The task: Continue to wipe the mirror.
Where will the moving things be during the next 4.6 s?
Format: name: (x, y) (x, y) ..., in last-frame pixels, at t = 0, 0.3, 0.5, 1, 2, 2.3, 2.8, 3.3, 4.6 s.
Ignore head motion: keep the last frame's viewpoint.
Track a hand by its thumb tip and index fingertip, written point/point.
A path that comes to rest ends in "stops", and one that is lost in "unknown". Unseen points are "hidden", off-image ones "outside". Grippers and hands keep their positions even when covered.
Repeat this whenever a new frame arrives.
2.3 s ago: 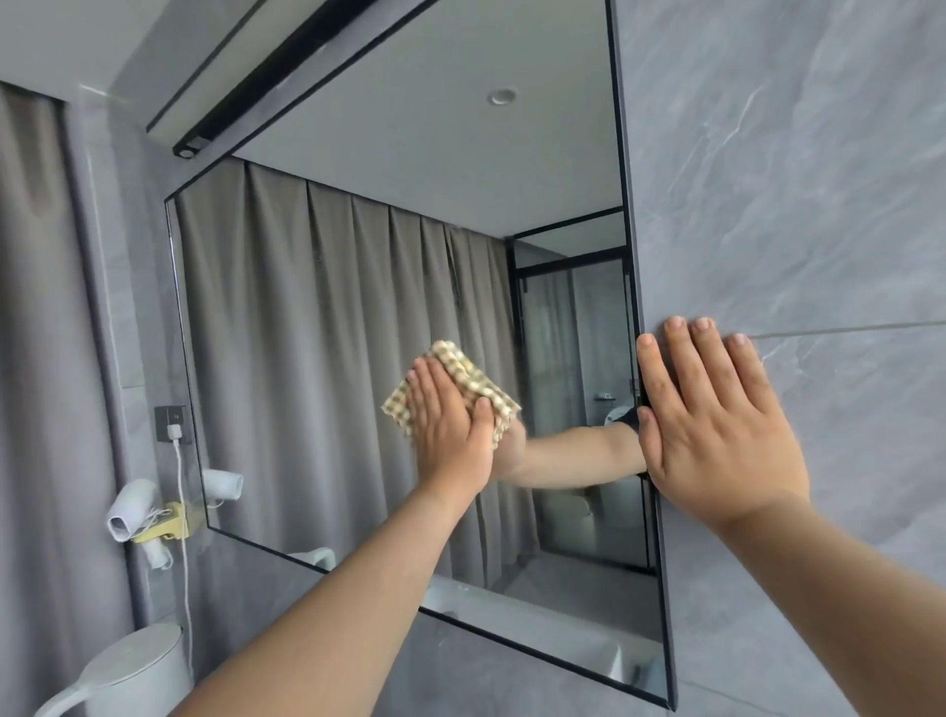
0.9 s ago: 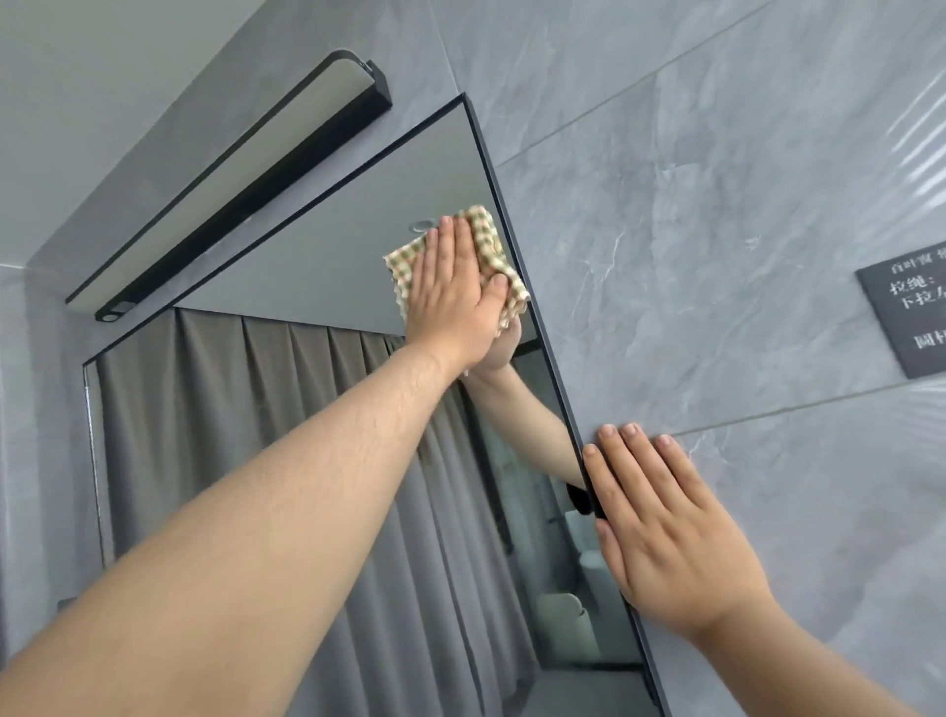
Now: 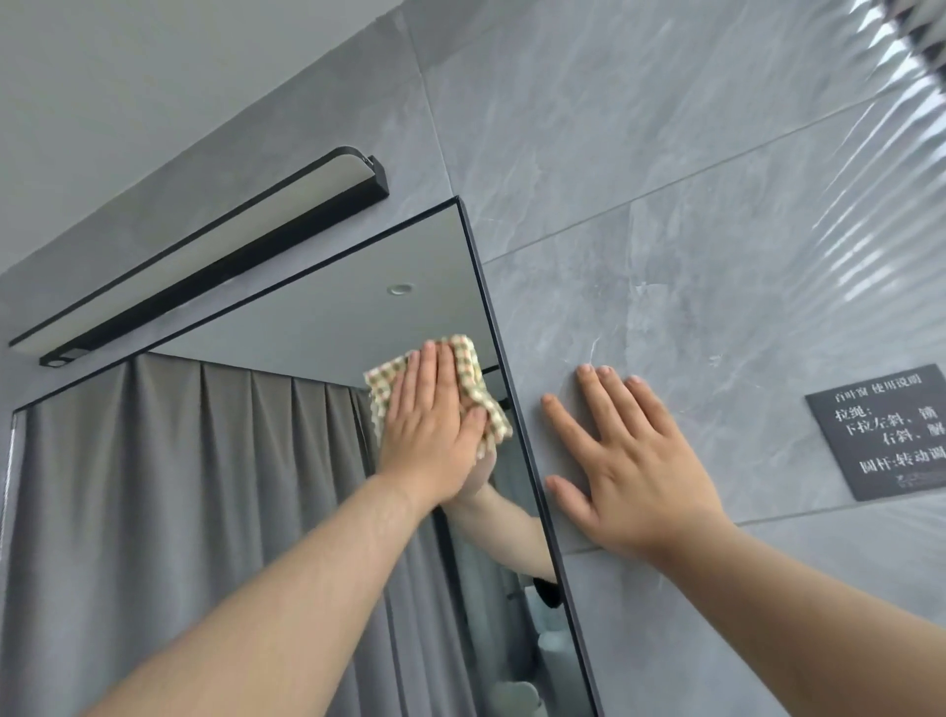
yellow checkered cloth: (438, 396) (425, 278) (422, 265) (441, 430) (446, 290) (456, 327) (481, 522) (509, 652) outside
left hand: (472, 401)/(437, 343) (456, 264)/(422, 224) (453, 247)/(421, 208) (473, 450)/(459, 379) (479, 283)/(451, 238) (491, 325)/(463, 275) (520, 541)/(496, 463) (559, 680)/(535, 579) outside/(541, 694)
right hand: (556, 472)/(562, 399) (550, 477)/(559, 406) (552, 477)/(563, 405) (553, 479)/(563, 407) (556, 472)/(565, 403) (556, 475)/(563, 403) (557, 481)/(564, 405) (556, 480)/(561, 401) (544, 519)/(545, 423)

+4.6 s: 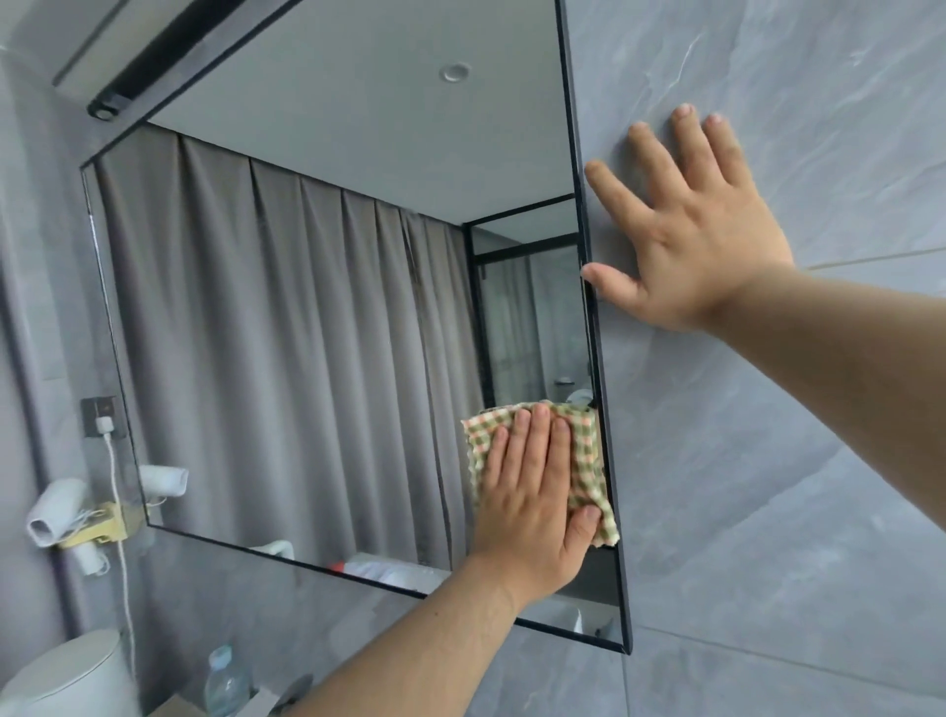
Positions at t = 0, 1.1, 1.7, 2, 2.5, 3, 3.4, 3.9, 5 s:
yellow checkered cloth: (538, 473) (389, 450) (311, 460) (293, 467) (264, 352) (263, 319) (258, 379) (265, 282) (232, 370)
left hand: (586, 497)/(555, 415) (404, 447)/(360, 403) (302, 439)/(269, 433) (283, 444)/(258, 440) (254, 319)/(247, 334) (264, 298)/(233, 287) (253, 348)/(238, 356) (263, 254)/(229, 251) (230, 338)/(231, 350)
right hand: (586, 258)/(605, 159) (588, 324)/(601, 239) (590, 329)/(604, 243) (590, 329)/(603, 244) (589, 329)/(604, 244) (590, 329)/(605, 245) (592, 328)/(605, 245) (587, 155)/(598, 87) (560, 128)/(587, 52)

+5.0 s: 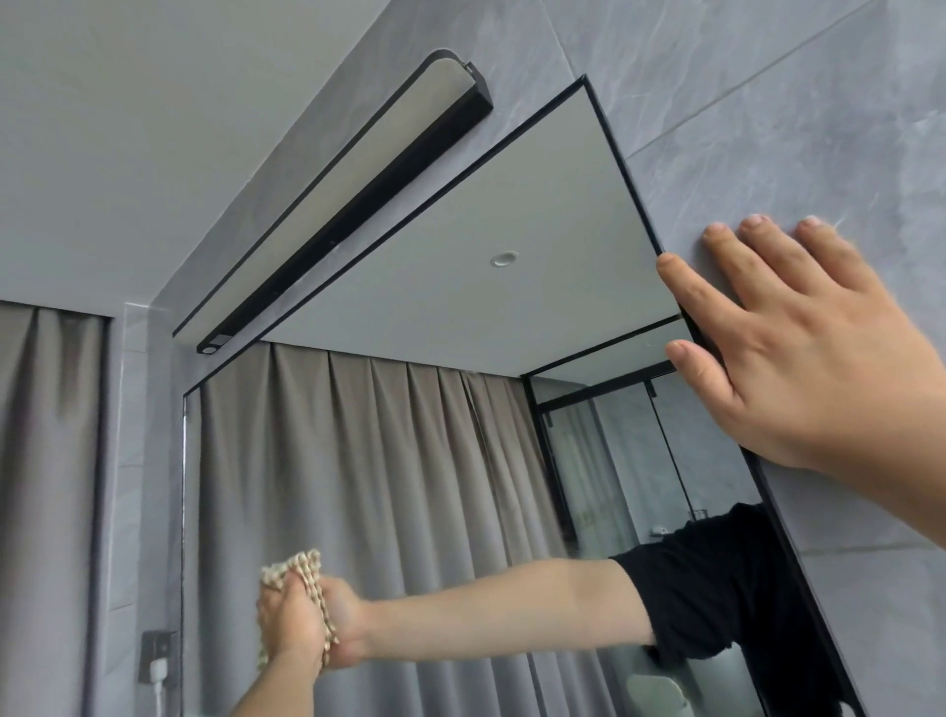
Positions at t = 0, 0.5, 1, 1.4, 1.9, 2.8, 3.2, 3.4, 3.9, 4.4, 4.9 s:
yellow checkered cloth: (296, 606) (340, 363) (322, 412) (302, 559) (476, 430) (502, 598) (582, 670) outside outside outside outside
left hand: (296, 568)/(297, 577) (346, 326)/(322, 320) (326, 383)/(305, 375) (298, 526)/(300, 524) (508, 447)/(481, 372) (541, 610)/(475, 534) (629, 691)/(555, 593) outside outside outside outside
right hand: (680, 334)/(689, 251) (680, 332)/(692, 251) (680, 332)/(691, 250) (676, 333)/(691, 248) (699, 365)/(706, 292) (783, 563)/(774, 453) (783, 569)/(774, 447) (774, 598)/(776, 462) (763, 592)/(770, 459) stops

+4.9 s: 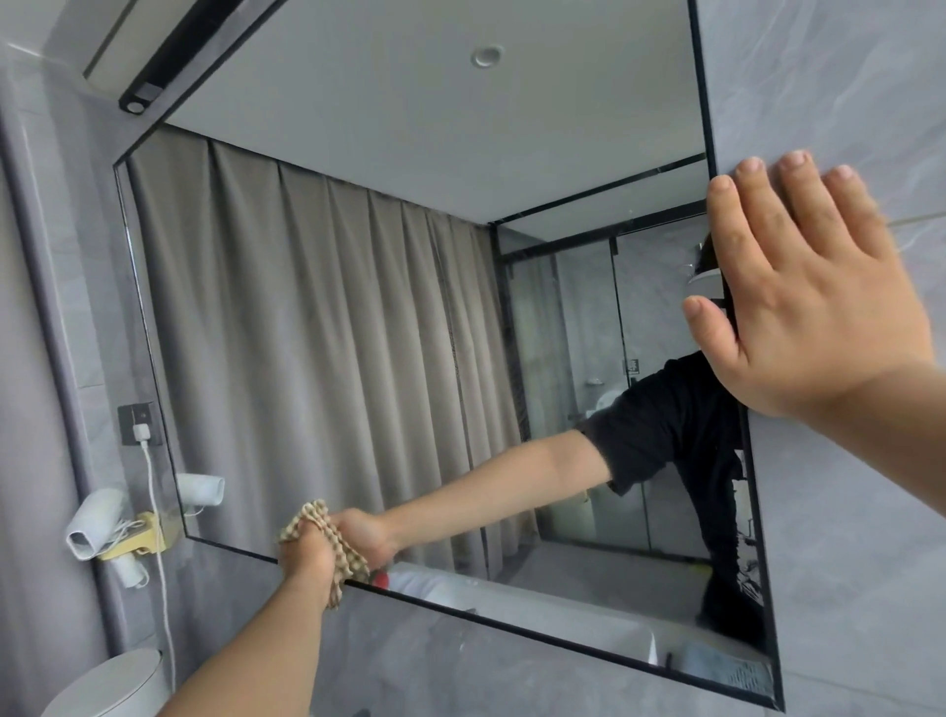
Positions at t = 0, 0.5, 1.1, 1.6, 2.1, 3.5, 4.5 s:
yellow checkered cloth: (321, 548) (401, 395) (339, 530) (452, 385) (618, 554) (649, 390) (606, 281)
left hand: (316, 504)/(330, 524) (424, 406)/(377, 360) (335, 499)/(318, 513) (487, 395)/(432, 339) (636, 601)/(671, 522) (708, 405)/(683, 315) (654, 308)/(632, 213)
right hand: (692, 288)/(735, 175) (697, 287)/(735, 175) (697, 290)/(736, 175) (696, 290)/(735, 176) (699, 288)/(735, 174) (766, 302)/(768, 188) (777, 277)/(764, 204)

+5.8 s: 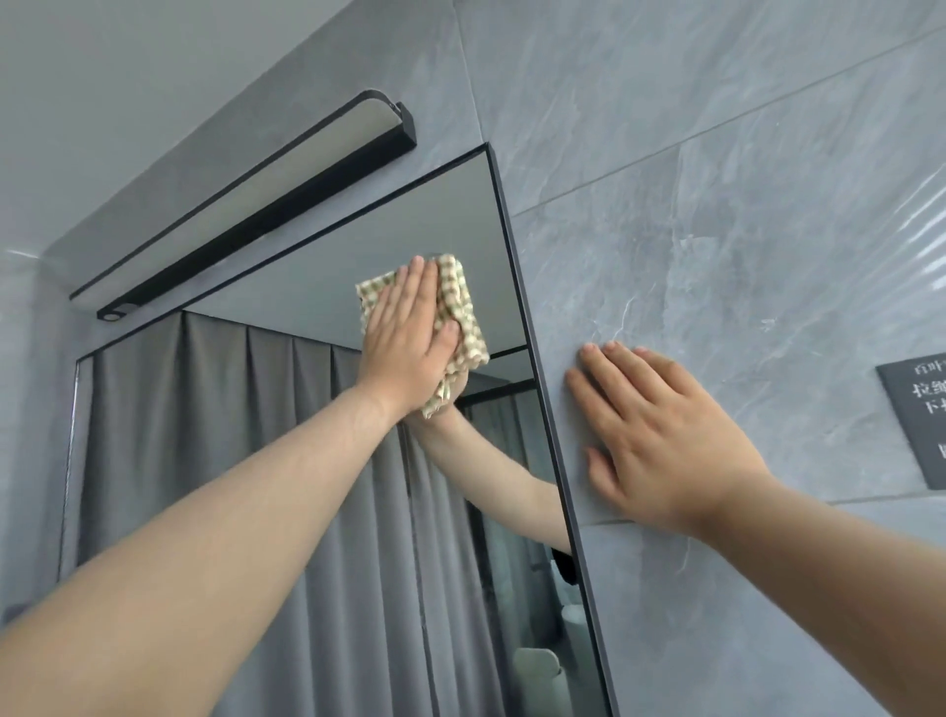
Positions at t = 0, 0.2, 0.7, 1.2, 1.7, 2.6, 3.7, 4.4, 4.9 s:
yellow checkered cloth: (423, 325) (420, 462) (429, 465) (425, 246) (433, 392) (430, 390) (448, 379) (463, 569) (444, 515)
left hand: (448, 317)/(426, 262) (447, 463)/(427, 395) (463, 470)/(437, 395) (456, 232)/(423, 186) (472, 400)/(443, 333) (476, 407)/(438, 334) (492, 396)/(456, 327) (505, 593)/(468, 503) (490, 531)/(432, 461)
right hand: (598, 444)/(593, 372) (598, 441)/(594, 372) (596, 442)/(592, 370) (598, 443)/(592, 372) (599, 442)/(596, 373) (596, 441)/(593, 369) (600, 458)/(600, 382) (621, 570)/(625, 476) (625, 612)/(632, 509)

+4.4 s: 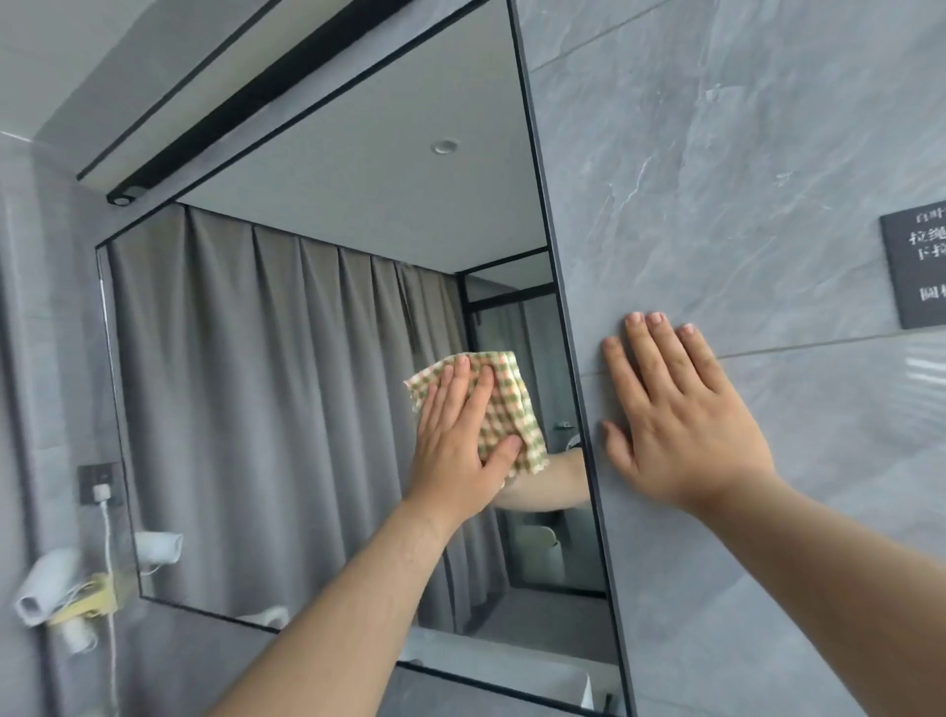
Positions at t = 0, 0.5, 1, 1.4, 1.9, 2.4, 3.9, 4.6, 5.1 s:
yellow checkered cloth: (476, 415) (459, 372) (481, 579) (465, 388) (431, 600) (568, 635) (505, 306) (496, 345) (490, 271)
left hand: (512, 435)/(481, 362) (500, 385)/(448, 326) (526, 597)/(474, 525) (508, 404)/(456, 344) (451, 584)/(391, 568) (622, 657)/(557, 586) (543, 313)/(509, 253) (533, 364)/(501, 301) (529, 281)/(496, 217)
right hand: (614, 413)/(625, 334) (615, 444)/(629, 362) (618, 471)/(632, 387) (620, 471)/(631, 391) (620, 474)/(630, 393) (622, 475)/(633, 394) (625, 476)/(634, 400) (635, 430)/(634, 385) (619, 341)/(626, 267)

